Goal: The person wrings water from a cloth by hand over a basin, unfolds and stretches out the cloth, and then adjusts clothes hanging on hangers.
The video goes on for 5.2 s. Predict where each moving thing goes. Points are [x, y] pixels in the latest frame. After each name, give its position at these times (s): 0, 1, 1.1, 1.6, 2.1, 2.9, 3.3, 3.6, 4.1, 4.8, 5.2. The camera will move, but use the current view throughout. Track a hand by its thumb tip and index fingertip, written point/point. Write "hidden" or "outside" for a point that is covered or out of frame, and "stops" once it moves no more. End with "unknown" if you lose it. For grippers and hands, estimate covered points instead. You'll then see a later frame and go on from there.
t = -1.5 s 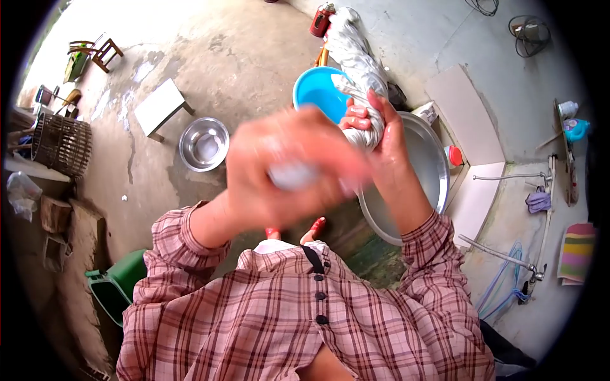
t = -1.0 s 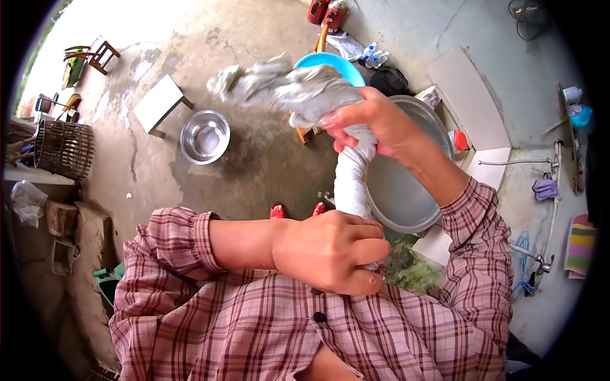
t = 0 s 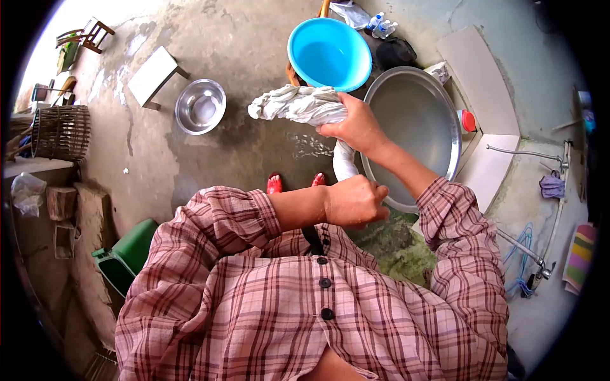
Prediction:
white wet cloth: [329, 116] [329, 118] [328, 117] [332, 114] [334, 110] [339, 107] [340, 106] [340, 108] [343, 110] [345, 109] [383, 102]
left hand: [365, 219]/[369, 210] [365, 200]/[368, 196] [366, 199]/[369, 194] [371, 193]/[375, 189] [382, 183]/[393, 177] [385, 177]/[392, 174] [384, 176]/[390, 173] [384, 178]/[389, 175] [381, 182]/[385, 179] [381, 181]/[382, 178] [371, 170]/[377, 167]
right hand: [321, 126]/[325, 99] [324, 127]/[335, 110] [324, 127]/[335, 110] [326, 124]/[338, 108] [328, 121]/[339, 102] [332, 118]/[343, 104] [333, 117]/[345, 104] [334, 118]/[346, 105] [336, 120]/[348, 108] [337, 120]/[350, 108] [373, 108]/[377, 104]

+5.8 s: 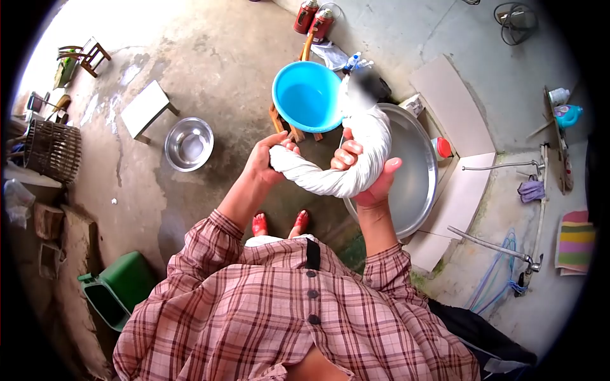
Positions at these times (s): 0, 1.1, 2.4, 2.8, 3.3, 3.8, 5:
white wet cloth: [362, 167] [368, 149] [393, 164] [408, 170] [396, 174] [355, 146] [329, 149]
left hand: [283, 134]/[284, 139] [307, 170]/[316, 187] [279, 109]/[307, 120] [300, 148]/[327, 163] [380, 307]/[388, 297] [372, 268]/[375, 261] [357, 240]/[363, 235]
right hand: [402, 164]/[347, 128] [383, 135]/[372, 135] [429, 138]/[420, 135] [438, 135]/[415, 128] [402, 123]/[386, 129] [342, 139]/[337, 144] [319, 160]/[324, 160]

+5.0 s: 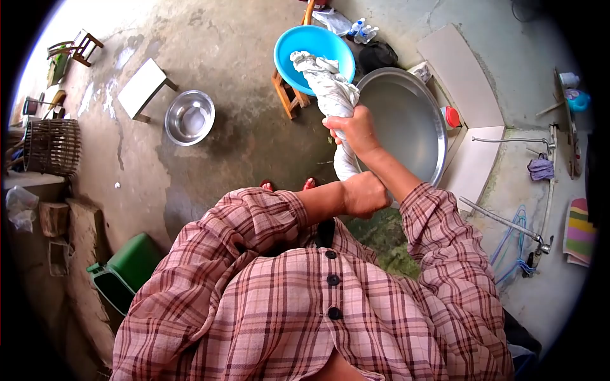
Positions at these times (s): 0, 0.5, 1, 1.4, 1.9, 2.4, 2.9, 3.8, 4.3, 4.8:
white wet cloth: [336, 110] [332, 115] [329, 121] [326, 127] [297, 172] [312, 194] [307, 202] [326, 218] [310, 205] [302, 206]
left hand: [368, 207]/[374, 201] [366, 205]/[377, 198] [361, 209]/[368, 203] [329, 60]/[333, 75] [330, 107]/[336, 119] [343, 142]/[355, 141] [344, 162]/[346, 143] [375, 170]/[385, 158] [348, 153]/[343, 141] [351, 157]/[349, 147]
right hand: [327, 121]/[332, 121] [323, 125]/[327, 123] [321, 130]/[324, 129] [347, 102]/[333, 105] [305, 140]/[315, 131] [385, 103]/[345, 85] [326, 112]/[338, 102] [395, 89]/[377, 78] [318, 102]/[322, 114] [363, 77]/[328, 81]

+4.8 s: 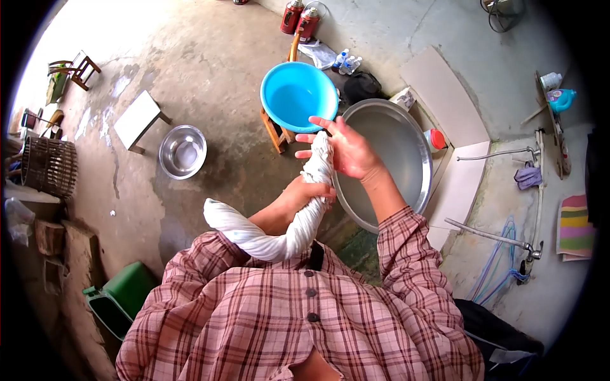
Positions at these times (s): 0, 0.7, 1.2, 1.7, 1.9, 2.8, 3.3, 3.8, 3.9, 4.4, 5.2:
white wet cloth: [291, 238] [291, 258] [289, 251] [284, 237] [284, 242] [278, 222] [262, 200] [336, 144] [339, 138] [335, 147] [323, 183]
left hand: [333, 193]/[331, 184] [353, 208]/[357, 197] [333, 204]/[331, 202] [317, 164]/[329, 183] [325, 170]/[328, 180] [306, 158]/[301, 163] [277, 153]/[286, 161] [258, 119]/[269, 116] [253, 113]/[264, 106] [335, 214]/[336, 184] [363, 243]/[373, 241]
right hand: [340, 120]/[310, 124] [353, 111]/[324, 113] [309, 155]/[303, 159] [319, 149]/[303, 135] [317, 148]/[304, 136] [277, 179]/[296, 140] [266, 212]/[266, 188] [355, 123]/[344, 118] [375, 108]/[357, 111] [340, 95]/[329, 114] [291, 156]/[293, 154]

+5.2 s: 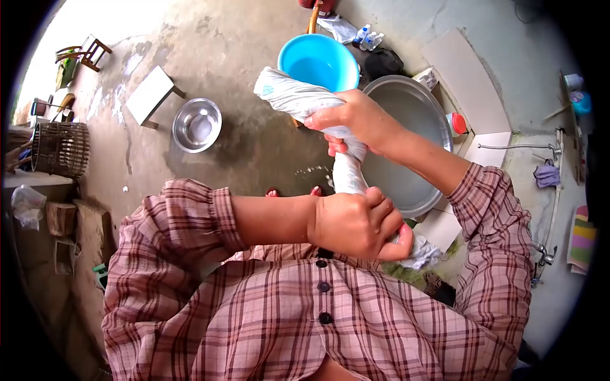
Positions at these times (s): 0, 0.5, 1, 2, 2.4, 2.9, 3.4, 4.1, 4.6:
white wet cloth: [348, 157] [345, 165] [336, 165] [326, 165] [325, 163] [329, 141] [316, 154] [340, 179] [331, 195]
left hand: [387, 227]/[398, 226] [385, 215]/[393, 210] [381, 214]/[386, 207] [369, 209]/[383, 202] [370, 206]/[381, 200] [339, 149]/[335, 116] [322, 113]/[330, 100] [348, 140]/[345, 136] [353, 134]/[351, 140]
right hand: [313, 124]/[314, 124] [317, 139]/[318, 136] [313, 145]/[315, 145] [307, 148]/[313, 149] [308, 147]/[311, 147] [347, 121]/[331, 133] [356, 114]/[352, 82] [318, 87]/[312, 88] [375, 83]/[331, 64]

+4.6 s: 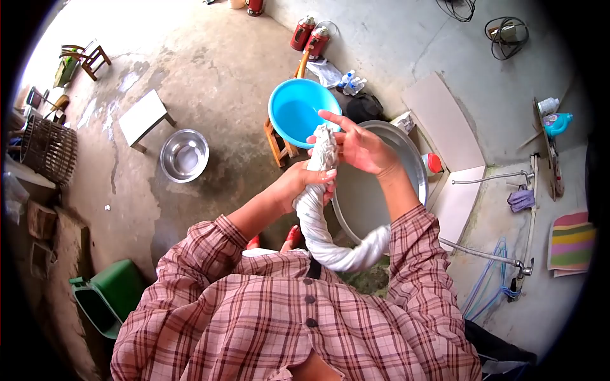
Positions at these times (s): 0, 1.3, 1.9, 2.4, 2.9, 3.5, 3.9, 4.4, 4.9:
white wet cloth: [315, 224] [332, 249] [325, 238] [317, 241] [327, 252] [330, 269] [331, 260] [322, 245] [289, 197]
left hand: [334, 173]/[333, 178] [344, 190]/[343, 192] [330, 201]/[327, 200] [331, 188]/[329, 191] [354, 200]/[364, 194] [345, 208]/[342, 211] [332, 207]/[333, 212] [322, 205]/[320, 211] [304, 186]/[287, 173]
right hand: [354, 132]/[320, 114] [318, 140]/[312, 147] [313, 162]/[309, 167] [329, 162]/[314, 150] [371, 133]/[350, 157] [312, 159]/[302, 163] [309, 175]/[306, 181] [304, 180]/[301, 184] [291, 164]/[304, 162]

